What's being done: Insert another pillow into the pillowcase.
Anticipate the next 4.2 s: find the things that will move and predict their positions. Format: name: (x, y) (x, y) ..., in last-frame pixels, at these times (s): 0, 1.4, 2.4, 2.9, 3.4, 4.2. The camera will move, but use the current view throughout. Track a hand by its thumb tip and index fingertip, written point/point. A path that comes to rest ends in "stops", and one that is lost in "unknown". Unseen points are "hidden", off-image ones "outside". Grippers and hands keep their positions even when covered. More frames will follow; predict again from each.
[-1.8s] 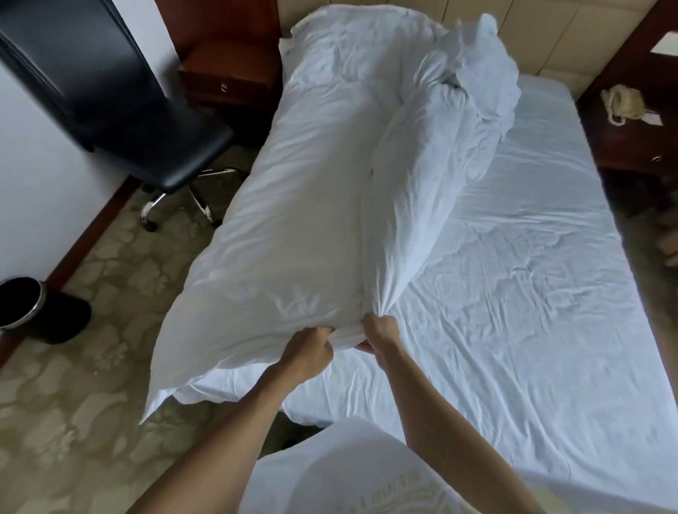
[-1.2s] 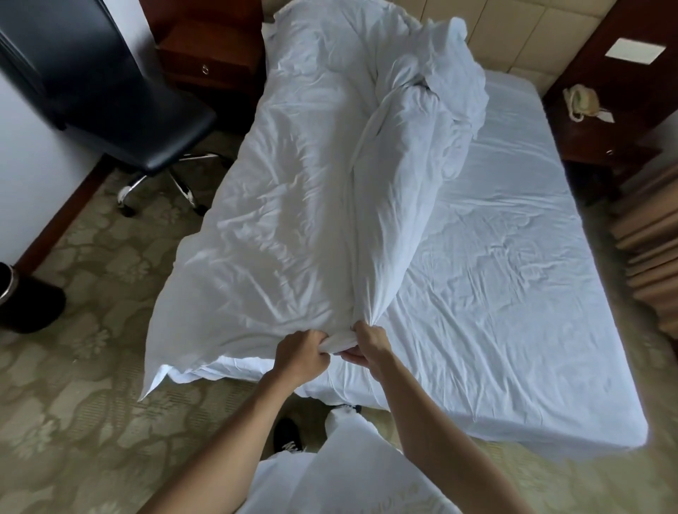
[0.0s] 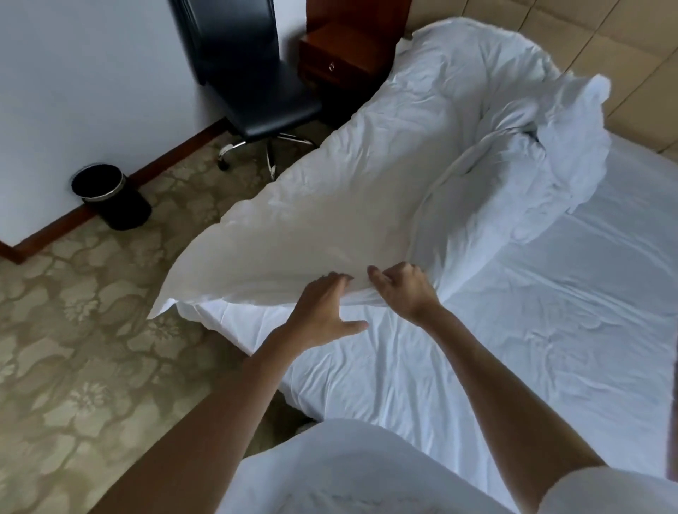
white quilt: (413, 191) (472, 211) (559, 314) (554, 273) (617, 298) (644, 358)
left hand: (365, 321)/(349, 284) (394, 376)/(382, 360) (502, 491)/(503, 461) (494, 479)/(490, 460) (655, 494)/(655, 482) outside
right hand: (373, 266)/(399, 295) (522, 323)/(518, 313) (607, 480)/(554, 448) (608, 364)/(585, 352) outside/(662, 480) outside

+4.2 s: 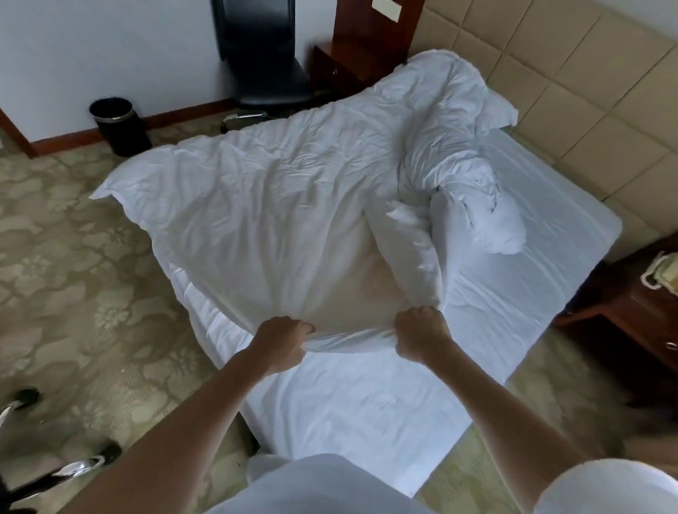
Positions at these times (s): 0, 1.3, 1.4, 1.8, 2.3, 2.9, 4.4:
white quilt: (339, 201) (437, 246) (462, 258) (473, 295) (476, 314) (534, 364) outside
left hand: (296, 345)/(306, 341) (410, 362)/(405, 368) (436, 374)/(447, 391) (497, 490)/(480, 499) (469, 418)/(442, 414) outside outside
right hand: (405, 344)/(410, 328) (463, 431)/(456, 425) (473, 392)/(468, 410) (483, 418)/(470, 438) (498, 483)/(498, 512) (496, 441)/(454, 383) outside

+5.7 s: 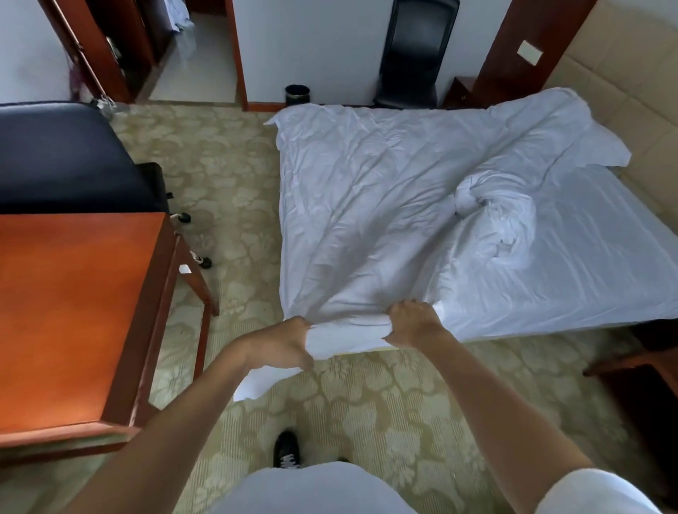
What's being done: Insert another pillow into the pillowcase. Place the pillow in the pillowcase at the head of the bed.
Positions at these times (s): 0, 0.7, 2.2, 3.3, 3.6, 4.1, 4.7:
white quilt: (413, 201) (454, 242) (433, 267) (375, 210) stops
left hand: (309, 365)/(306, 349) (342, 418)/(351, 407) (266, 437)/(275, 418) (527, 329)/(520, 332) (558, 287)/(554, 291) (584, 221)/(578, 225) (578, 197)/(576, 201)
right hand: (381, 333)/(392, 314) (458, 401)/(451, 383) (394, 440)/(395, 435) (620, 343)/(644, 351) (629, 297)/(644, 303) (637, 231)/(657, 231) (600, 211)/(597, 212)

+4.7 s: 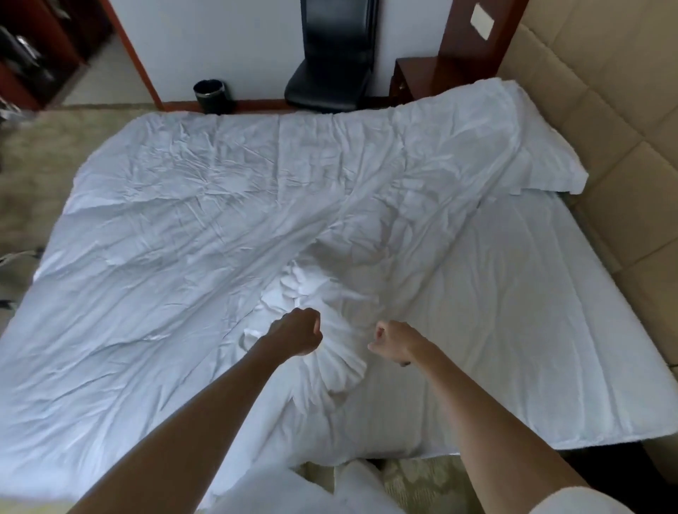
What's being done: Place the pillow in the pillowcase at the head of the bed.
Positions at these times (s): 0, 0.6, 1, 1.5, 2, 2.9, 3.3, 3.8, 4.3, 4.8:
white quilt: (265, 238) (268, 239) (266, 246) (251, 305) (253, 373) (403, 382) (437, 395) (468, 417) (441, 410) (457, 416)
left hand: (312, 330)/(313, 334) (287, 351)/(287, 352) (356, 345)/(311, 328) (400, 357)/(403, 364) (468, 428)/(442, 412) (561, 466)/(583, 470) (565, 457)/(582, 456) (616, 466)/(612, 447) (633, 484)/(622, 482) outside/(652, 509)
right hand: (369, 344)/(377, 340) (348, 323)/(348, 318) (367, 282)/(363, 282) (426, 377)/(428, 394) (482, 458)/(497, 465) (630, 489)/(605, 468) outside/(674, 479) outside/(671, 510) (641, 484)/(616, 478) outside

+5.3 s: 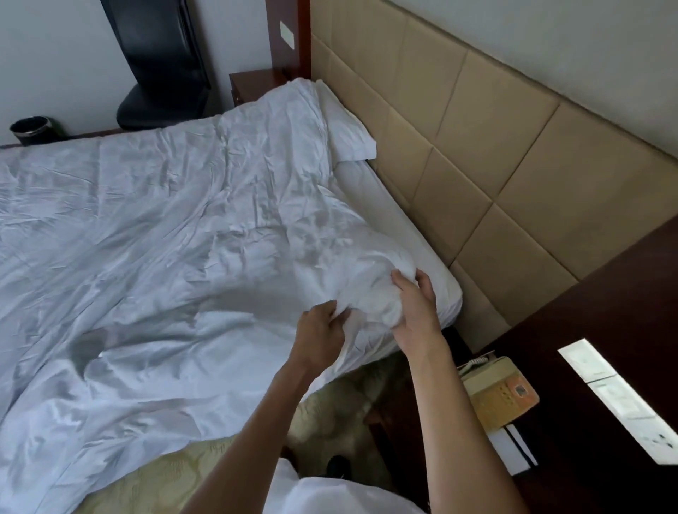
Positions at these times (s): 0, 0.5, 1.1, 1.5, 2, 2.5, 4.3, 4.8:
white quilt: (169, 276) (213, 231) (251, 227) (380, 232) (371, 238) (288, 271) (236, 223) (215, 185)
left hand: (344, 308)/(335, 328) (378, 302)/(393, 298) (408, 264)/(387, 253) (588, 264)/(573, 265) (543, 304)/(533, 297) (450, 295)/(452, 294) unknown
right hand: (389, 270)/(397, 264) (371, 264)/(377, 265) (452, 273)/(448, 267) (642, 290)/(628, 282) (579, 295)/(576, 289) (493, 250)/(487, 251) (472, 179)/(469, 186) unknown

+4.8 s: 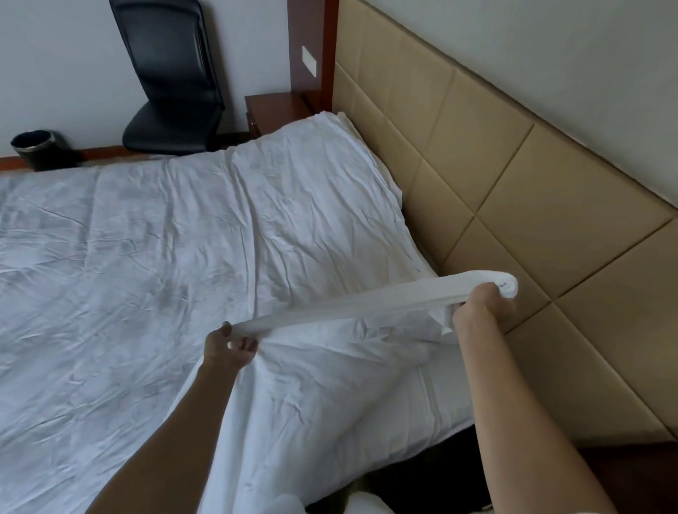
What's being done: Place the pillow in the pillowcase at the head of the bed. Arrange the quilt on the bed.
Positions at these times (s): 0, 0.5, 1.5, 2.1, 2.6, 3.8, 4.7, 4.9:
white quilt: (208, 311) (186, 257) (194, 290) (194, 290) (194, 290) (63, 345) (76, 338) (50, 344)

